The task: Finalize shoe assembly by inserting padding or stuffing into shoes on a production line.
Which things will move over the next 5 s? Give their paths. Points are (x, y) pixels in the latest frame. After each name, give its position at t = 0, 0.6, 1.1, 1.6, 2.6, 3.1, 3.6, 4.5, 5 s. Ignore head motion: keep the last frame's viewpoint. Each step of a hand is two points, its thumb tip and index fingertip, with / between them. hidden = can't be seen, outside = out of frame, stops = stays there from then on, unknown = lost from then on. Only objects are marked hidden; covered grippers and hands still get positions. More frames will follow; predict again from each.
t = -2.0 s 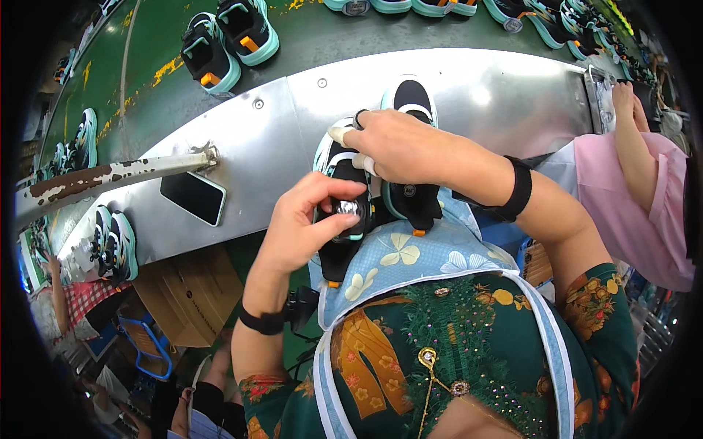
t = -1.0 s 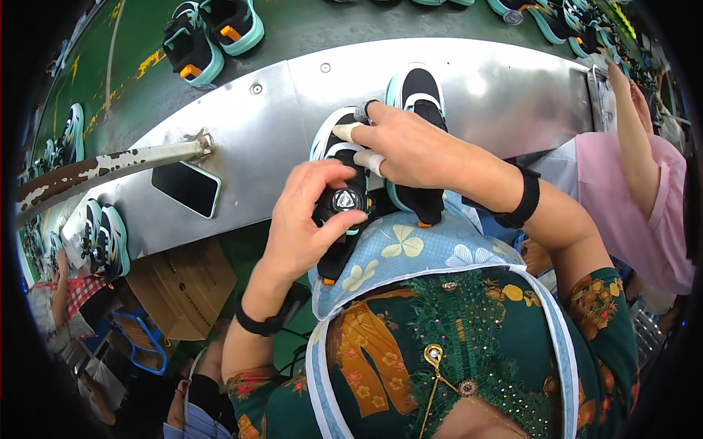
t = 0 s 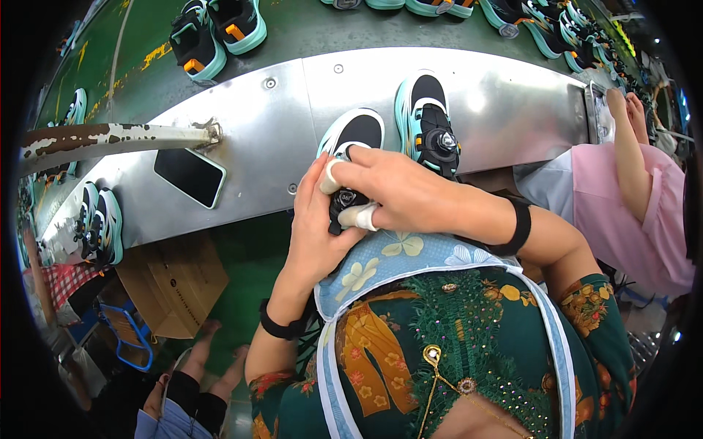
black and mint sneaker: (349, 170) (358, 165) (356, 159) (345, 141) outside (193, 32) stops
black and mint sneaker: (427, 130) (427, 130) (427, 130) (411, 142) outside (231, 11) stops
black and mint sneaker: hidden hidden (336, 1) (336, 1) outside (360, 71) stops
black and mint sneaker: hidden hidden (378, 2) (378, 2) outside (476, 56) (486, 67) (562, 95) (581, 88)
left hand: (366, 227)/(337, 163) (370, 214)/(343, 153) (369, 212)/(342, 149) (375, 223)/(410, 190) outside (395, 40)/(398, 31) (477, 151)/(462, 143) (550, 131)/(547, 149) (574, 134)/(569, 149)
right hand: (350, 213)/(339, 186) (376, 199)/(366, 176) (368, 195)/(362, 174) (436, 149)/(430, 112) outside (519, 139)/(483, 105) (487, 113)/(461, 80) (564, 116)/(553, 88) (581, 99)/(582, 85)

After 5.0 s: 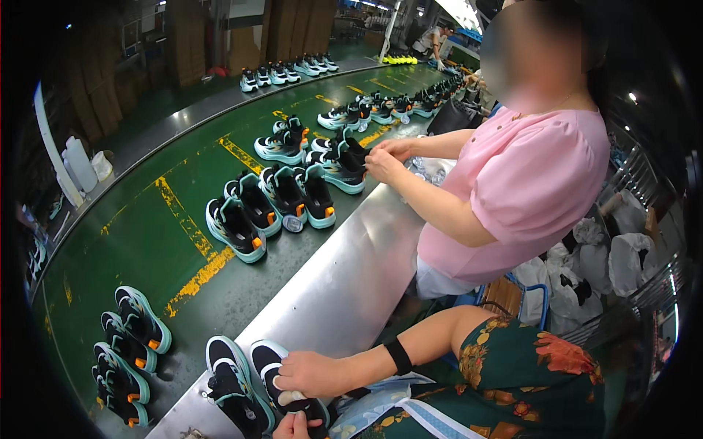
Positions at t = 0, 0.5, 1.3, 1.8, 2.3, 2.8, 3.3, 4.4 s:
black and mint sneaker: (238, 386) (238, 386) (238, 386) (227, 413) (256, 426) (256, 426) (256, 426) (272, 426)
black and mint sneaker: (286, 386) (250, 416) (254, 435) (255, 433) (269, 419) (276, 406) (274, 403) (275, 413)
left hand: (300, 414)/(312, 413) (268, 432)/(278, 431) outside outside/(213, 427) outside/(269, 433) (276, 418)/(292, 414) (277, 413)/(293, 413) outside
right hand: (289, 395)/(285, 384) (262, 431)/(248, 420) outside/(248, 431) (270, 431)/(246, 428) (280, 415)/(260, 413) (279, 411)/(270, 400) (286, 407)/(265, 402) outside

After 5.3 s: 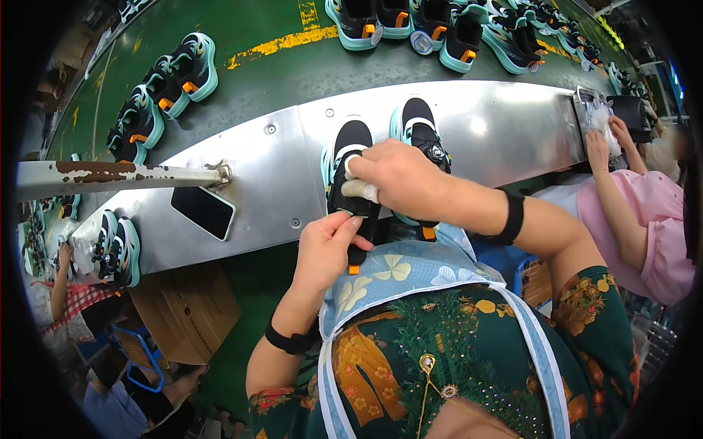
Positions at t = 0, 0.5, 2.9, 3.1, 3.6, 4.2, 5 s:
black and mint sneaker: (350, 189) (344, 185) (402, 185) (397, 180) (404, 164) (217, 42) (217, 42)
black and mint sneaker: (420, 154) (420, 154) (420, 154) (420, 154) (539, 175) outside (236, 15)
black and mint sneaker: (354, 23) (354, 23) (354, 23) (354, 23) (354, 23) (354, 23) (379, 89)
black and mint sneaker: (394, 18) (394, 18) (394, 18) (394, 18) (394, 18) (394, 18) (494, 91)
left hand: (356, 217)/(366, 224) (356, 215)/(366, 222) (482, 215)/(484, 225) (484, 211)/(487, 223) (533, 248)/(553, 219) outside (572, 110)/(558, 99)
right hand: (358, 192)/(351, 176) (361, 200)/(358, 176) (513, 216)/(501, 206) (505, 209)/(493, 202) (564, 187)/(559, 156) (589, 137)/(575, 129) (593, 156)/(584, 145)

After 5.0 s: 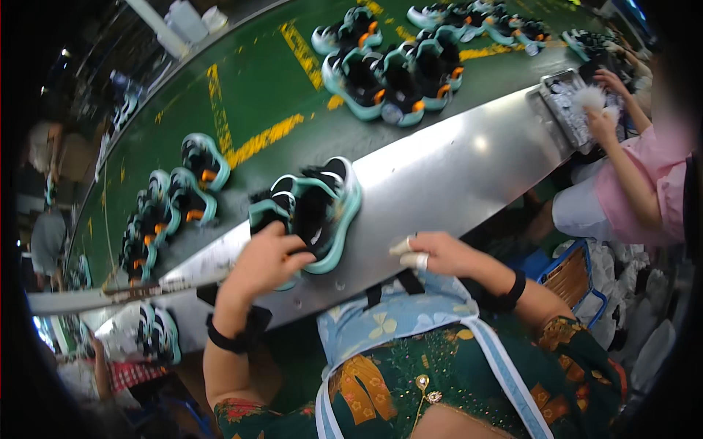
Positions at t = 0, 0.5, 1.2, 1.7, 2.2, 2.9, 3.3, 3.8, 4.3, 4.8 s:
black and mint sneaker: (275, 225) (181, 292) (181, 292) (181, 292) (181, 292) (174, 302) (177, 290) (185, 310) (186, 306) (194, 298)
black and mint sneaker: (326, 214) (303, 245) (248, 283) (240, 284) (235, 280) (276, 269) (276, 269) (276, 269) (166, 308) (181, 297)
left hand: (303, 251)/(296, 243) (243, 304)/(240, 295) (166, 306)/(175, 308) (169, 313)/(178, 314) (164, 307)/(171, 313) (134, 305)/(138, 304) (142, 308)/(147, 312) (160, 327)/(166, 329) (162, 318)/(160, 311) (176, 305)/(174, 296)
right hand: (404, 262)/(395, 251) (235, 268)/(207, 251) (178, 306)/(169, 302) (167, 304)/(160, 302) (156, 304)/(154, 298) (139, 308)/(132, 305) (141, 308)/(135, 303) (157, 323)/(158, 316) (169, 312)/(163, 306) (184, 300)/(180, 292)

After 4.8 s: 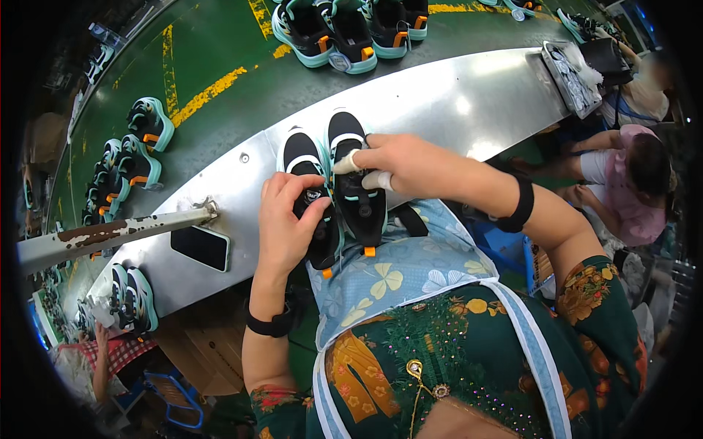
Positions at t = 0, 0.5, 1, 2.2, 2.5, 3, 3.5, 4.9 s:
black and mint sneaker: (311, 200) (315, 195) (328, 197) (301, 212) (305, 213) (304, 219) (325, 214) (318, 225)
black and mint sneaker: (356, 179) (355, 176) (374, 181) (339, 192) (345, 193) (345, 192) (370, 192) (342, 227)
left hand: (324, 207)/(319, 181) (323, 199)/(320, 175) (342, 202)/(340, 178) (302, 227)/(304, 201) (311, 227)/(313, 196) (304, 233)/(308, 216) (368, 211)/(385, 206) (296, 266)/(320, 262)
right hand: (365, 185)/(352, 166) (353, 179)/(357, 158) (378, 195)/(386, 176) (337, 201)/(332, 173) (344, 203)/(340, 175) (345, 202)/(339, 174) (371, 210)/(361, 191) (309, 262)/(290, 247)

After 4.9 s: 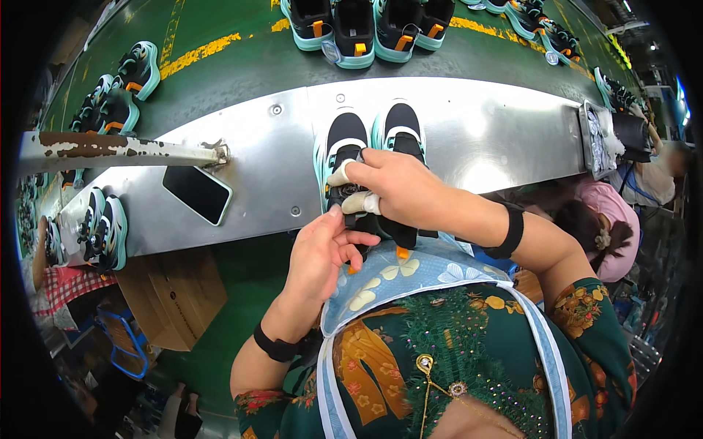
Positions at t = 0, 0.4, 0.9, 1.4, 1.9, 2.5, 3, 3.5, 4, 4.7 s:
black and mint sneaker: (344, 181) (340, 180) (365, 149) (174, 26) (166, 63) stops
black and mint sneaker: (401, 170) (401, 170) (467, 167) outside (225, 18) stops
black and mint sneaker: (306, 22) (306, 22) (306, 22) (306, 22) (300, 30) (344, 130) (354, 141) stops
black and mint sneaker: (353, 32) (353, 32) (353, 32) (353, 32) (349, 9) (426, 98) (436, 191) (441, 195) (427, 185) (422, 185)
black and mint sneaker: (395, 29) (395, 29) outside outside (450, 3) stops
black and mint sneaker: (433, 23) (433, 23) outside outside (491, 7) stops
left hand: (335, 204)/(361, 209) (333, 204)/(360, 205) (489, 277)/(512, 250) unknown
right hand: (353, 202)/(336, 177) (348, 200)/(333, 174) outside outside outside (663, 206)/(659, 174) (630, 301)/(643, 257) (582, 278)/(586, 257) (576, 219)/(571, 197) (595, 219)/(596, 196)

